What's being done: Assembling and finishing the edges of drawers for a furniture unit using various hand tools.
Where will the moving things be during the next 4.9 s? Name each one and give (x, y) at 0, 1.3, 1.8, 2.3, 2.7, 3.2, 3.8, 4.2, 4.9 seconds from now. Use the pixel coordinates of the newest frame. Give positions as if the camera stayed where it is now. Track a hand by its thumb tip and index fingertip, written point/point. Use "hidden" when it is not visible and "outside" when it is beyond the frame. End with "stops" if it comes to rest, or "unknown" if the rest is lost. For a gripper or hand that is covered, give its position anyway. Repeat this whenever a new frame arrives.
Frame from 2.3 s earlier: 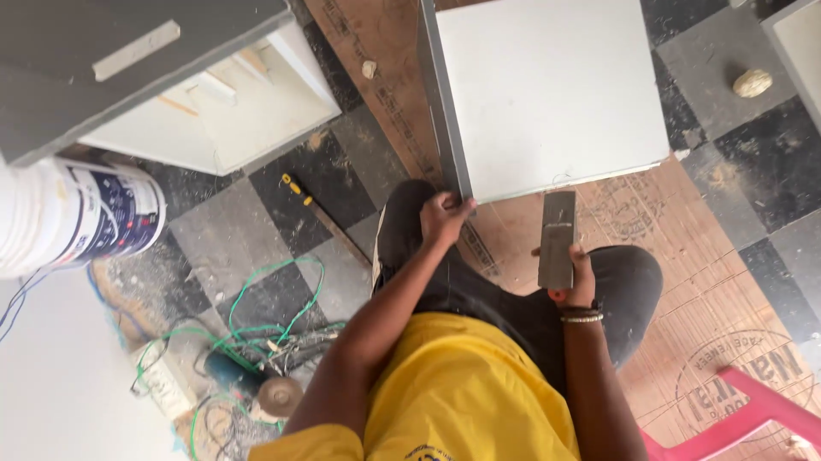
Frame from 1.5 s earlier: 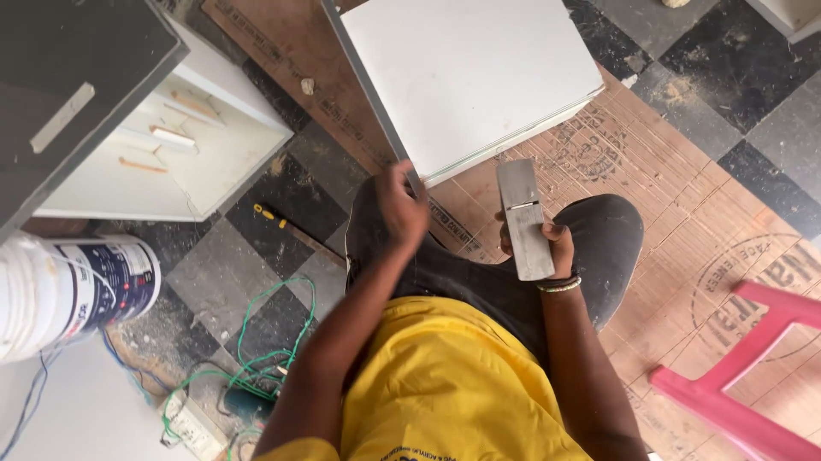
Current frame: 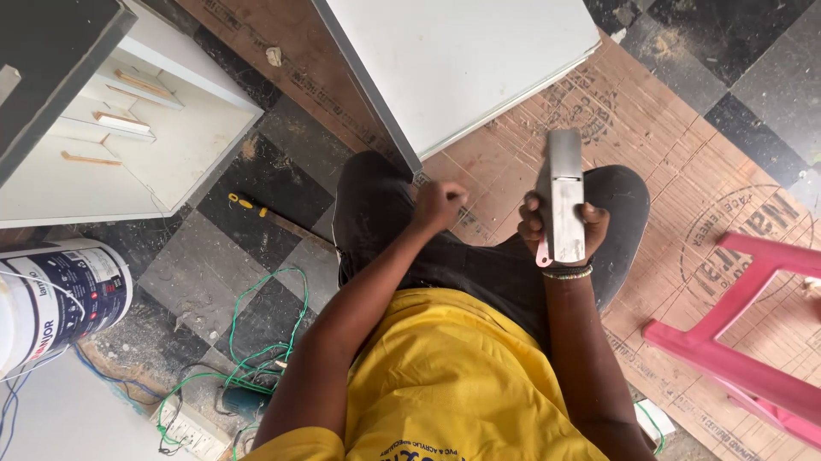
metal hand plane with red knob and handle: (564, 196) (501, 201) (433, 200) (437, 206) (438, 207) (438, 213) (408, 149) (435, 187) (517, 209)
white drawer with dark grey front: (449, 51) (449, 51) (464, 89) (476, 88) (479, 93) (484, 89) (492, 98) (498, 92) (446, 94)
left hand: (470, 200)/(470, 193) (414, 182)/(412, 183) (428, 207)/(442, 208) (412, 192)/(439, 184) (412, 191)/(439, 184) (416, 191)/(441, 184) (423, 204)/(449, 209) (424, 201)/(450, 195) (437, 196)/(415, 189)
right hand: (590, 209)/(544, 185) (517, 215)/(506, 197) (434, 228)/(437, 209) (437, 233)/(440, 218) (440, 235)/(442, 217) (437, 235)/(439, 218) (412, 178)/(413, 162) (435, 213)/(440, 193) (515, 225)/(519, 209)

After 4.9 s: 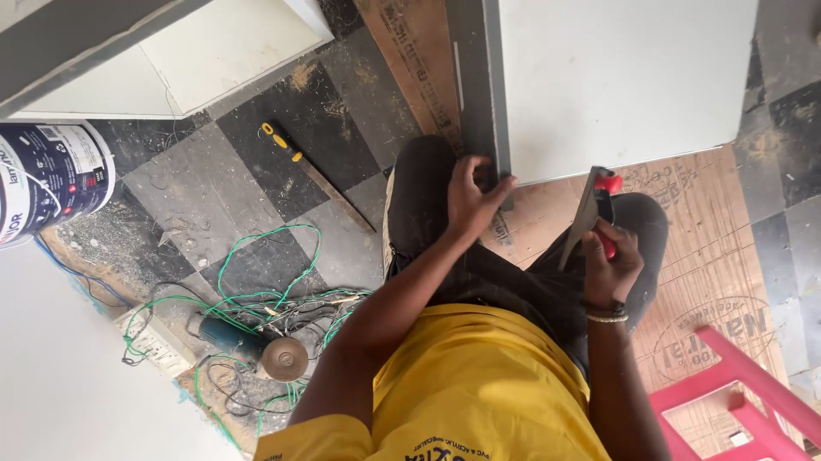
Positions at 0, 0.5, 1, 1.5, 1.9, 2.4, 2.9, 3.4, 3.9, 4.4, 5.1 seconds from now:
metal hand plane with red knob and handle: (593, 218) (586, 223) (598, 234) (587, 232) (588, 227) (619, 209) outside (752, 301) hidden hidden hidden
white drawer with dark grey front: (609, 70) (629, 47) (673, 23) (660, 0) outside outside outside outside outside (631, 23) (550, 64)
left hand: (514, 178)/(489, 163) (507, 43)/(484, 32) outside/(501, 12) outside unknown
right hand: (584, 233)/(595, 218) (584, 243)/(593, 228) (598, 249)/(603, 238) (588, 248)/(596, 235) (586, 241)/(595, 227) (633, 224)/(628, 221) outside (734, 287)/(728, 288) (725, 293)/(733, 293) (658, 165)/(652, 154) (465, 157)/(485, 146)

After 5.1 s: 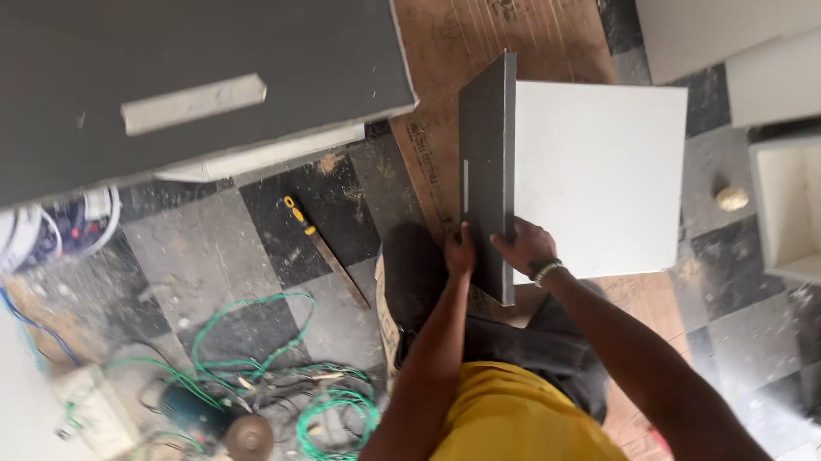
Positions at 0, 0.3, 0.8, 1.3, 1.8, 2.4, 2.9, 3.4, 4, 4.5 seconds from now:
white drawer with dark grey front: (575, 179) (609, 183) (669, 183) (675, 186) (694, 178) (700, 186) (695, 192) (621, 168) (660, 124) (663, 112)
left hand: (464, 221)/(461, 227) (498, 210)/(503, 220) (582, 203)/(577, 216) (605, 208)/(596, 219) (735, 216)/(704, 227) (572, 197)/(531, 182) (571, 208)/(557, 210) (545, 207)/(533, 210) (556, 190)/(543, 198) (556, 187)/(543, 197)
right hand: (492, 238)/(508, 231) (555, 259)/(575, 263) (703, 189)/(712, 194) (762, 215)/(742, 203) (800, 219)/(790, 220) outside outside (736, 146)/(715, 148) (798, 118)/(798, 107) (753, 331)/(751, 339)

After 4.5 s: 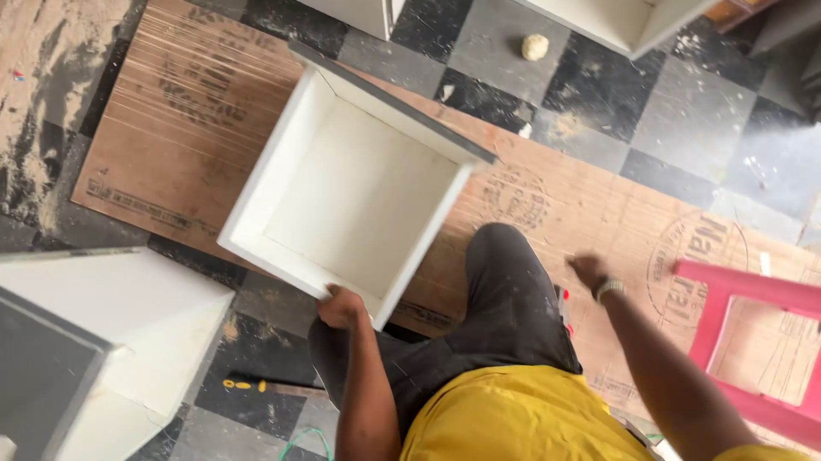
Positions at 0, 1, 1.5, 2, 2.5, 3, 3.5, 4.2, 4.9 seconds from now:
metal hand plane with red knob and handle: (563, 307) (569, 339) (572, 355) (685, 411) (689, 357) (774, 319) (580, 243) (543, 222) (548, 285)
white drawer with dark grey front: (353, 190) (363, 198) (367, 206) (359, 237) (359, 220) (347, 227) (328, 248) (321, 264) (300, 275)
left hand: (328, 285)/(330, 296) (328, 302)/(314, 309) (317, 304)/(318, 318) (336, 319)/(293, 316) (468, 249)/(448, 248) (448, 253)/(431, 253) (432, 280)/(415, 272) (423, 290)/(395, 288) (446, 287)/(423, 269)
right hand: (563, 262)/(569, 266) (568, 350)/(581, 331) (620, 446)/(629, 428) (670, 432)/(673, 429) (695, 392)/(700, 358) (768, 355)/(755, 322) (602, 269)/(575, 235) (582, 221)/(527, 219) (577, 277)/(541, 273)

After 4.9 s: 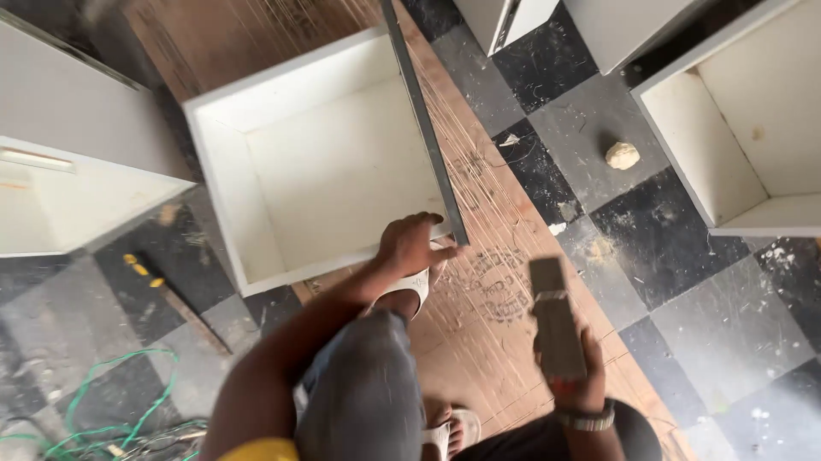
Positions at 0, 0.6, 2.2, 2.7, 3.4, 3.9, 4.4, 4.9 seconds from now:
metal hand plane with red knob and handle: (557, 318) (489, 282) hidden (473, 255) (450, 106) (463, 175) (475, 243) (468, 196)
white drawer with dark grey front: (327, 160) (338, 186) (353, 178) (335, 167) (345, 175) (356, 177) (335, 170) (340, 173)
left hand: (454, 259)/(442, 229) (444, 263)/(434, 254) (439, 263)/(438, 261) (436, 245)/(431, 239) (443, 254)/(441, 249) (441, 260)/(439, 254) (437, 248)/(436, 242) (442, 255)/(438, 243)
right hand: (592, 327)/(556, 302) (486, 310)/(491, 290) unknown

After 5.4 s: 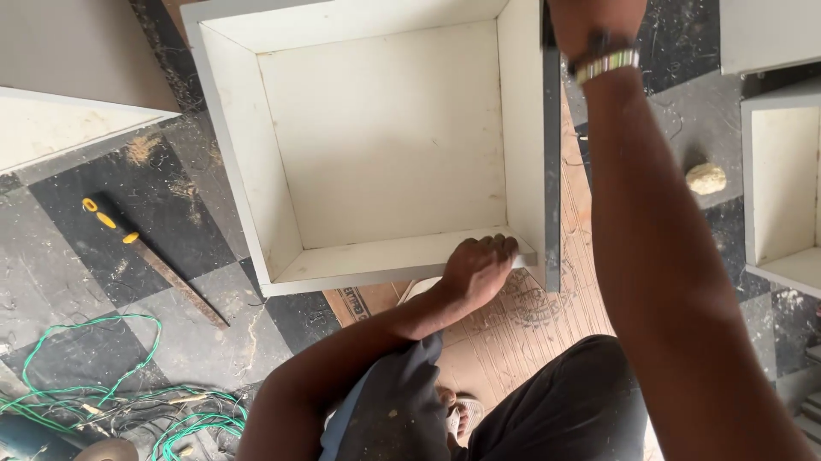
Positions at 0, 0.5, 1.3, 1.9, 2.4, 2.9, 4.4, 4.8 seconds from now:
metal hand plane with red knob and handle: hidden hidden (565, 149) (562, 163) (560, 174) (567, 248) (554, 318) (558, 205)
white drawer with dark grey front: (378, 138) (376, 139) (372, 133) (392, 146) (366, 131) (370, 123) (366, 124) (372, 121)
left hand: (500, 255)/(497, 251) (504, 254)/(500, 247) (503, 248)/(501, 240) (514, 262)/(510, 256) (501, 245)/(500, 238) (501, 243)/(502, 236) (513, 264)/(504, 243) (519, 260)/(507, 239)

